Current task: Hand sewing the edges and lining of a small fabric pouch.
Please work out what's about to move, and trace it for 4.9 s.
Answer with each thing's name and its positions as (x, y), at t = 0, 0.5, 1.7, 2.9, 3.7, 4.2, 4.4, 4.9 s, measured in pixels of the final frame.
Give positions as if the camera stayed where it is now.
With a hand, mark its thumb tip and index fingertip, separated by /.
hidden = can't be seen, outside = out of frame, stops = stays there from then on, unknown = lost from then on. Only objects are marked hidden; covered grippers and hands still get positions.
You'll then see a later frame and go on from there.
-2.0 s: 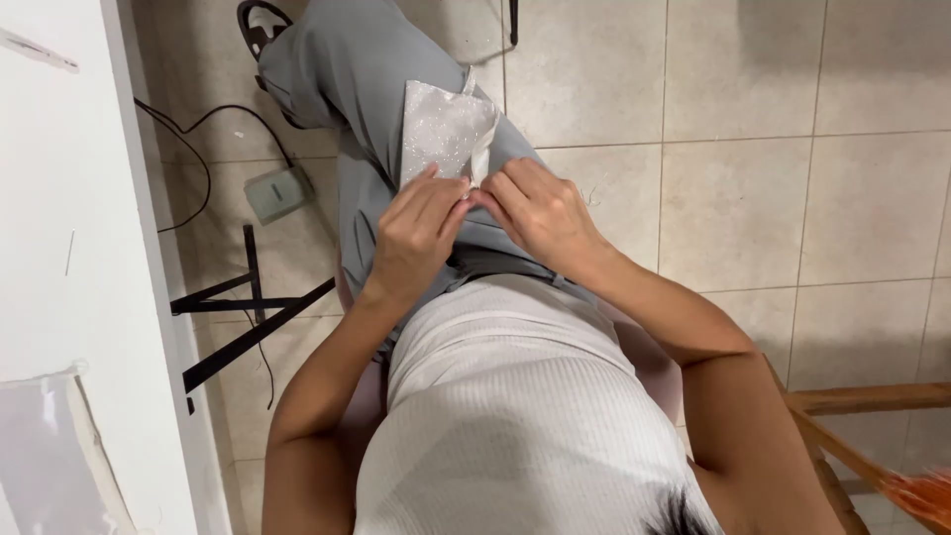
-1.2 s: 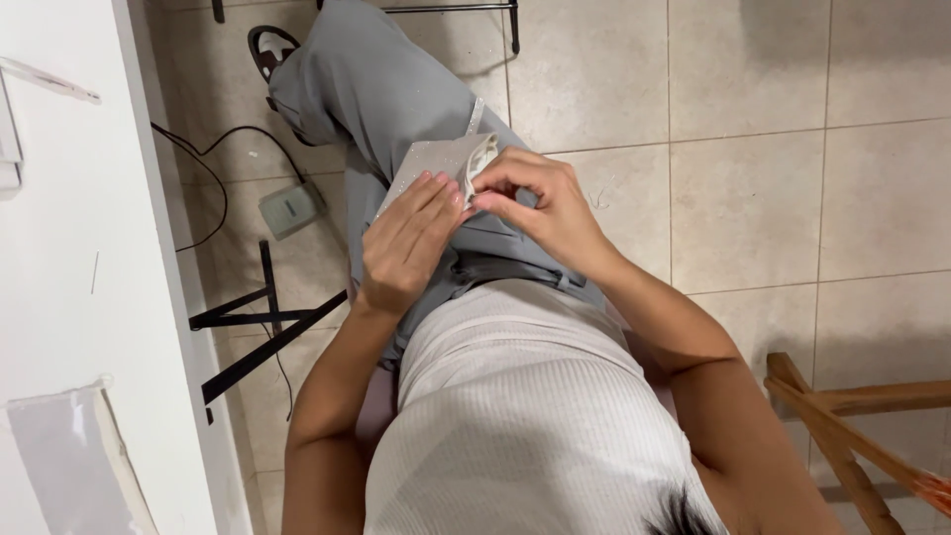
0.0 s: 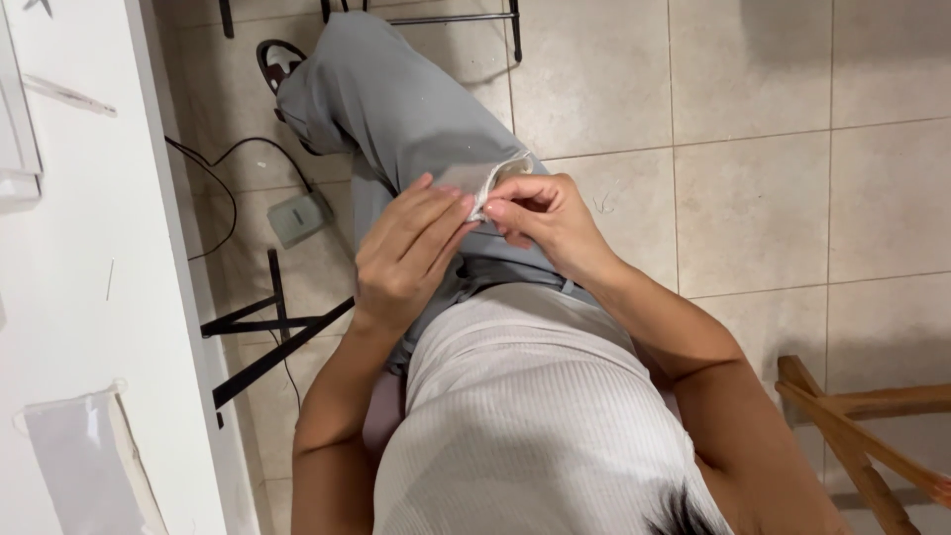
silver glitter pouch with wrist strap: (483, 184) (500, 226) (476, 275) (410, 169) (387, 173) (428, 182) (424, 186) (455, 189)
left hand: (476, 213)/(473, 199) (469, 228)/(466, 224) (471, 256)/(468, 245) (332, 137)/(344, 165) (331, 149)/(332, 164) (354, 167)/(364, 177) (346, 176)/(354, 177) (371, 192)/(377, 216)
right hand: (487, 207)/(479, 214) (493, 215)/(474, 223) (483, 235)/(489, 253) (455, 102)/(456, 97) (380, 199)/(377, 132) (523, 132)/(492, 124) (531, 135)/(509, 128) (524, 148)/(516, 159)

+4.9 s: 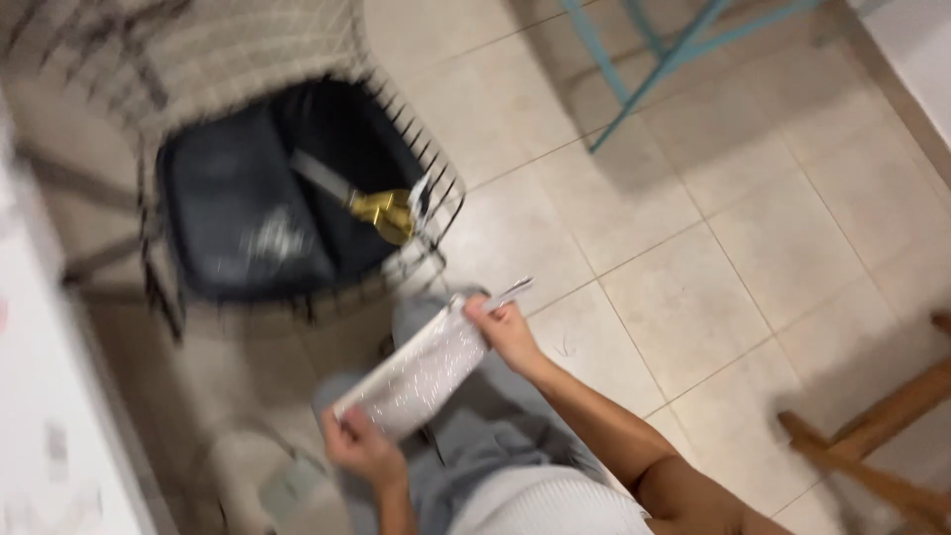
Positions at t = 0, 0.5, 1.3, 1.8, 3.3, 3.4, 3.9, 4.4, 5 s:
silver glitter pouch with wrist strap: (419, 372) (490, 313) (640, 266) (611, 233) (546, 197) (548, 192) (553, 223) (576, 239) (566, 255)
left hand: (346, 410)/(360, 424) (427, 303)/(445, 322) (621, 203)/(614, 226) (592, 198)/(585, 208) (603, 195)/(601, 162) (603, 189)/(597, 156) (601, 220)/(606, 187) (578, 208)/(575, 190) (599, 248)/(588, 216)
right hand: (467, 309)/(464, 320) (549, 261)/(540, 266) (748, 258)/(733, 262) (678, 234)/(679, 251) (605, 214)/(617, 193) (607, 211)/(628, 184) (678, 211)/(683, 192) (624, 222)/(634, 200) (607, 224)/(603, 205)

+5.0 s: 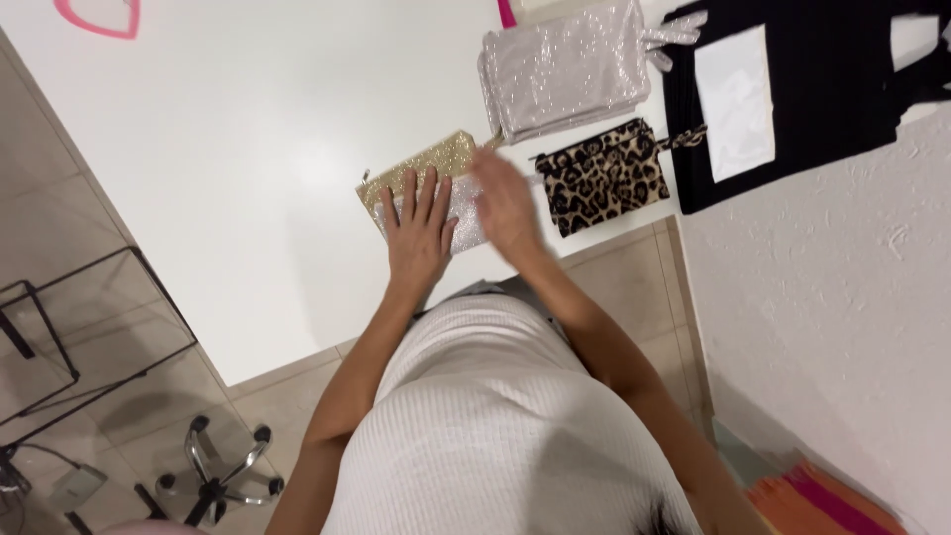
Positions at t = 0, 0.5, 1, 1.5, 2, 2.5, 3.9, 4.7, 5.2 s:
silver glitter pouch with wrist strap: (443, 217) (439, 244) (511, 150) (511, 150) hidden hidden hidden hidden hidden
large gold-handled scissors: hidden hidden hidden hidden outside outside outside outside (128, 232)
left hand: (459, 217)/(450, 176) (451, 247)/(449, 212) (490, 284)/(482, 256) (436, 340)/(423, 313) (392, 395)/(380, 372) (312, 439)/(302, 430) outside outside unknown
right hand: (478, 184)/(469, 161) (433, 270)/(424, 230) (567, 196)/(553, 162) (534, 163)/(514, 163) (369, 241)/(362, 246) (263, 259)/(254, 263) (213, 412)/(210, 407) (191, 454)/(187, 456) (191, 202)/(158, 193)

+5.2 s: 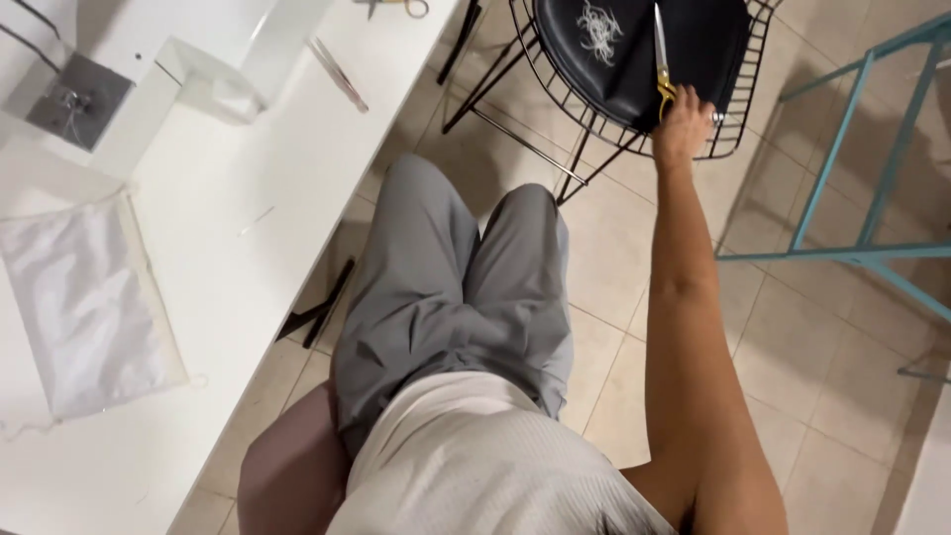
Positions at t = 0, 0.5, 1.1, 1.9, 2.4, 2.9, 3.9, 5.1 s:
large gold-handled scissors: (664, 74) (695, 109) (118, 462) (676, 96) (684, 141) (664, 115) (664, 115) hidden
hand sewing needle: (257, 220) (257, 220) (257, 220) (257, 220) (257, 220) hidden hidden (595, 368)
right hand: (671, 118)/(677, 86) (695, 130)/(708, 127) (294, 338)/(326, 343) (672, 122)/(688, 119) (651, 132)/(658, 108) (344, 264)/(326, 245) (363, 256)/(351, 245) (581, 371)/(586, 368)

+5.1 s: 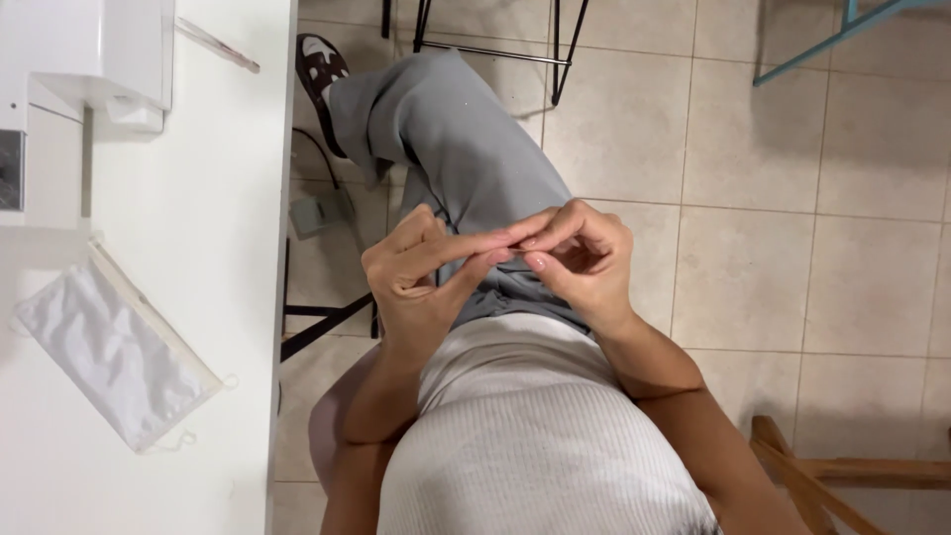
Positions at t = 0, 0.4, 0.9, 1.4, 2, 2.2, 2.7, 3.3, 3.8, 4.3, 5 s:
white inside-out lined pouch: (116, 349) (116, 349) (116, 349) (116, 349) (116, 349) (116, 349) (116, 349) (116, 349) (116, 349) (116, 349) (36, 370)
hand sewing needle: (517, 251) (513, 257) (516, 259) (515, 256) (598, 209) (627, 193) (713, 126) (701, 153) (687, 156) (686, 152) hidden
length of white thread: hidden hidden hidden hidden hidden hidden (508, 170) (489, 191) (505, 189) (495, 191) hidden
left hand: (500, 249)/(500, 237) (504, 255)/(501, 244) (507, 258)/(503, 248) (509, 261)/(505, 248) (463, 224)/(468, 219) (437, 205)/(439, 207) (385, 173)/(386, 182) (405, 201)/(398, 199) (429, 197)/(427, 200) (414, 205)/(411, 208) (197, 313)/(65, 330)
right hand: (516, 260)/(526, 254) (517, 264)/(525, 259) (518, 264)/(526, 257) (513, 260)/(522, 254) (512, 233)/(523, 232) (593, 195)/(603, 198) (692, 133)/(695, 145) (674, 147)/(676, 155) (662, 151)/(664, 159) (666, 148)/(668, 156) (720, 175)/(713, 198)

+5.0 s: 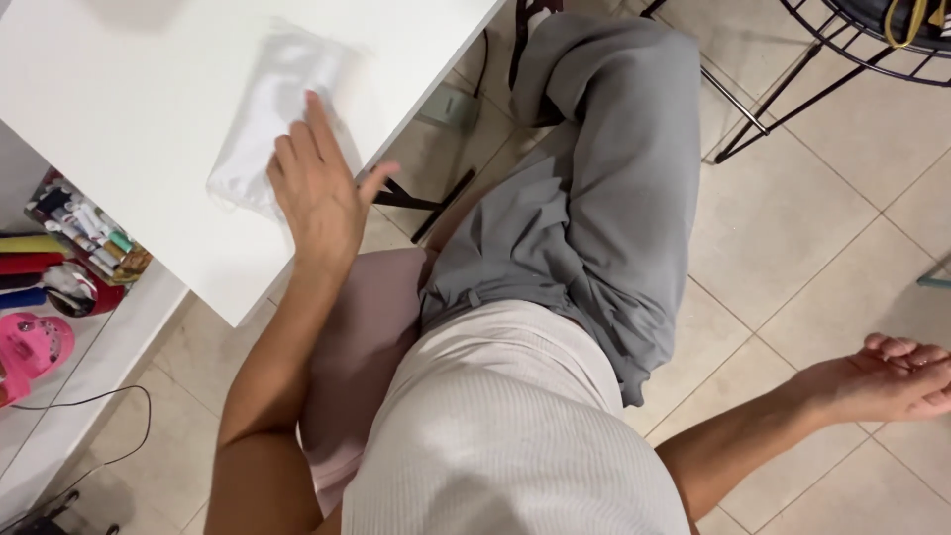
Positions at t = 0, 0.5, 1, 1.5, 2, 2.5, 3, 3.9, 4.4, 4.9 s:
white inside-out lined pouch: (278, 122) (661, 277) (648, 271) (627, 276) (630, 281) (637, 276) (649, 280) (651, 286) (649, 294) (662, 283)
hand sewing needle: hidden hidden hidden (662, 219) (663, 234) (672, 245) (684, 232) (685, 236) (678, 237) hidden
left hand: (399, 158)/(313, 104) (609, 251)/(595, 245) (657, 216)/(655, 205) (656, 218)/(656, 213) (654, 225)/(655, 225) (661, 236)/(658, 235) (663, 241)/(664, 244) (668, 249)/(666, 249) stops
right hand: outside/(924, 374) (742, 276)/(782, 250) (726, 245)/(746, 236) (659, 221)/(665, 217) (661, 233)/(667, 235) (668, 244)/(677, 246) (695, 231)/(692, 234) (709, 231)/(697, 231) (687, 245)/(681, 236) (597, 316)/(587, 322)

